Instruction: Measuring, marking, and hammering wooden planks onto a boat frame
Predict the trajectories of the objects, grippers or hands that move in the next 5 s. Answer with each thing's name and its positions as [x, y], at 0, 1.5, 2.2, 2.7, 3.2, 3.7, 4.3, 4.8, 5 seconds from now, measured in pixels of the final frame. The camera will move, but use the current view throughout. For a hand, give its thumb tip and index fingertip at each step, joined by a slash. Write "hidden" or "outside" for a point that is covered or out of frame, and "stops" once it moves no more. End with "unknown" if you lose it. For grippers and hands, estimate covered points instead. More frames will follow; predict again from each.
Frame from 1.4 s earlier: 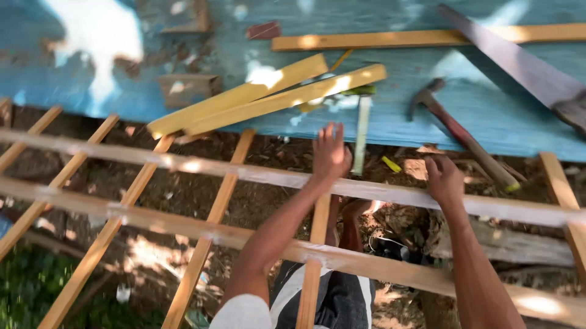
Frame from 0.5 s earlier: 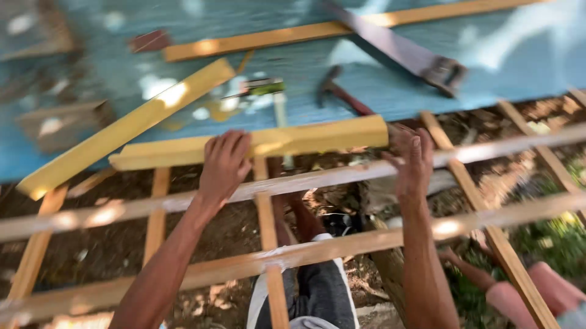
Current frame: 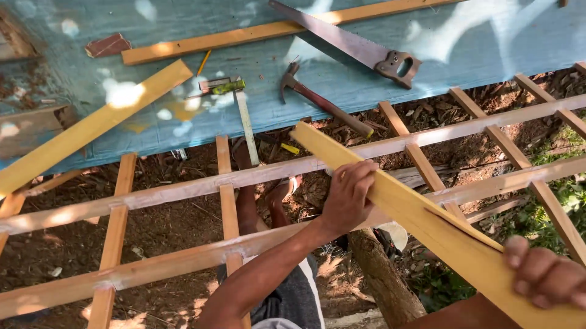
yellow wooden plank with a crack: [421, 219] [363, 205] [361, 207] [379, 205] [357, 211] [352, 213] [363, 219] [357, 216] [355, 214]
left hand: [372, 188]/[371, 176] [355, 197]/[352, 175] [350, 198]/[355, 178] [327, 166]/[314, 162] [337, 131]/[329, 140] [336, 130]/[311, 132] [340, 130]/[335, 131] [337, 128]/[330, 139] [333, 122]/[329, 144]
right hand: [579, 301]/[561, 308] [435, 303]/[408, 315] [439, 306]/[427, 272] [419, 289]/[405, 273] [426, 293]/[419, 266] [420, 303]/[410, 283] [423, 300]/[408, 259] [420, 301]/[405, 259] [429, 305]/[430, 270]

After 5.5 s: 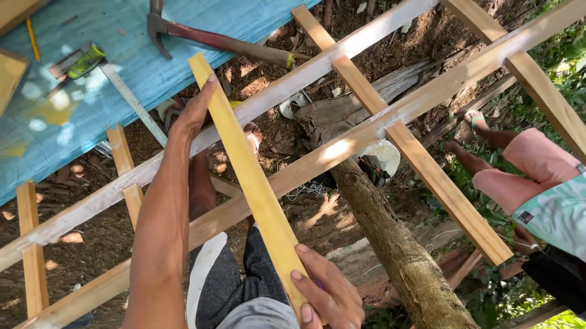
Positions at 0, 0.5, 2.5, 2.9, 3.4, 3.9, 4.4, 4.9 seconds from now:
yellow wooden plank with a crack: [254, 183] [257, 186] [266, 171] stops
yellow pencil: [33, 39] [33, 39] [33, 39] [50, 35] [134, 157] [253, 282] [294, 287] [302, 246]
left hand: [214, 74]/[222, 84] [207, 83]/[220, 97] [19, 54]/[28, 64] [49, 56]/[42, 51] [129, 176]/[132, 166] [244, 280]/[237, 282] [275, 280]/[267, 253] [272, 209]/[250, 193]
right hand: [309, 304]/[293, 273] [310, 314]/[300, 281] [325, 198]/[339, 157] [353, 208]/[344, 157] [332, 193]/[337, 158] [273, 271]/[266, 249] [295, 289]/[288, 282] [306, 258]/[301, 247]

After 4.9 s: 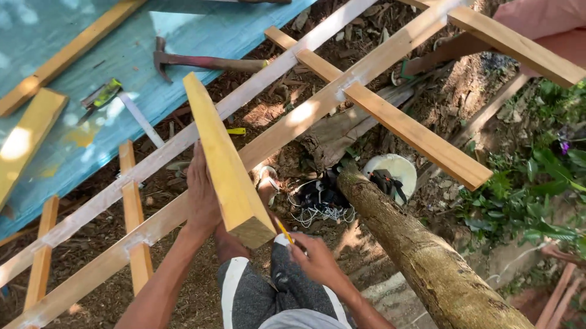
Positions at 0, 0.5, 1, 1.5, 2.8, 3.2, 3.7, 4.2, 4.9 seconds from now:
yellow pencil: [286, 233] [289, 140] [267, 73] [279, 80] [251, 201] [261, 192] [260, 187] stops
metal try square: [133, 110] [133, 110] [133, 110] [115, 101] [217, 168] [223, 167] stops
left hand: [238, 178]/[204, 146] [226, 176]/[209, 149] [147, 140]/[130, 144] [140, 116]/[138, 121] [249, 209]/[247, 215] [210, 186]/[196, 186] [212, 169]/[183, 136] [213, 182]/[203, 172] [241, 185]/[209, 159]
right hand: [292, 248]/[287, 237] [280, 166]/[271, 158] [257, 99]/[253, 84] [266, 106]/[265, 98] [245, 214]/[239, 215] [263, 207]/[259, 212] [261, 205]/[261, 206] stops

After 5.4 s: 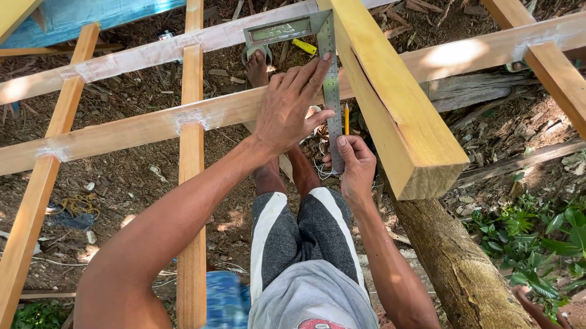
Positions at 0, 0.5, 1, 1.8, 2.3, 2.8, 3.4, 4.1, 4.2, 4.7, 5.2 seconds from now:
yellow pencil: [347, 122] [346, 112] [346, 101] hidden hidden hidden [415, 107] [392, 115] [390, 113] [395, 110] [400, 109]
metal try square: [330, 71] [328, 72] [328, 73] [323, 73] [307, 62] hidden [408, 29] [358, 43] stops
left hand: [335, 114]/[326, 59] [336, 115]/[323, 60] [337, 114]/[323, 59] [328, 112]/[322, 57] [320, 110]/[305, 66] unknown
right hand: [339, 140]/[337, 142] [370, 149]/[365, 152] [346, 124]/[349, 117] [361, 137]/[356, 116] [310, 152]/[309, 158] unknown

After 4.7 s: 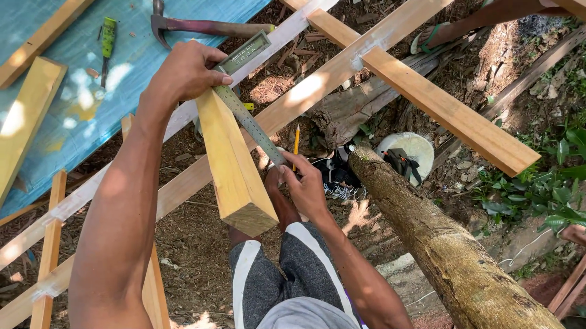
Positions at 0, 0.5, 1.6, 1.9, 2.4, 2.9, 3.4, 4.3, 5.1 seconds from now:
yellow pencil: [297, 143] [299, 141] [313, 134] [315, 142] [265, 158] [250, 143] [251, 144] [366, 138] outside
metal try square: [237, 108] [237, 108] [240, 112] [239, 111] [234, 106] [236, 107] [234, 107] [255, 143] outside
left hand: [230, 81]/[213, 78] [231, 82]/[230, 64] [232, 81]/[230, 57] [230, 82]/[226, 56] [229, 83]/[226, 58] [228, 82]/[225, 58] [226, 82]/[225, 59] [275, 142]/[305, 97] [56, 175]/[84, 121]
right hand: [282, 167]/[281, 150] [282, 165]/[282, 150] [302, 161]/[296, 147] [290, 168]/[297, 146] [264, 175]/[265, 158] [248, 173]/[253, 151] [246, 174]/[253, 151] [365, 196]/[371, 153] [111, 111]/[85, 90]

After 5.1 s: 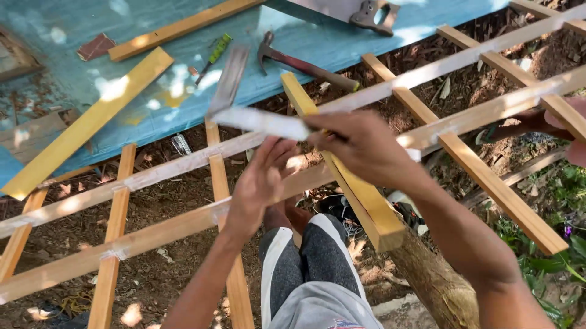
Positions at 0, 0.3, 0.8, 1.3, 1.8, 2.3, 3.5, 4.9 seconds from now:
yellow wooden plank with a crack: [343, 174] [343, 174] [335, 145] [346, 130] [355, 198] [348, 193] [338, 162] [330, 165]
yellow pencil: [401, 82] [369, 37] [367, 99] [365, 146] [375, 217] [371, 215] hidden hidden
metal try square: [252, 120] [185, 88] [223, 91] stops
left hand: [275, 171]/[276, 134] [194, 89]/[210, 95] [224, 115]/[211, 103] [312, 78]/[327, 87] [324, 129]/[325, 134] [319, 132]/[319, 142] [329, 144]/[320, 129] [327, 139]/[315, 127]
right hand: [320, 138]/[304, 119] [364, 60]/[349, 58] [319, 126]/[321, 131] [352, 158]/[349, 134] [369, 223]/[365, 201] [362, 224]/[360, 200] [353, 215]/[351, 198] [350, 217]/[349, 198]

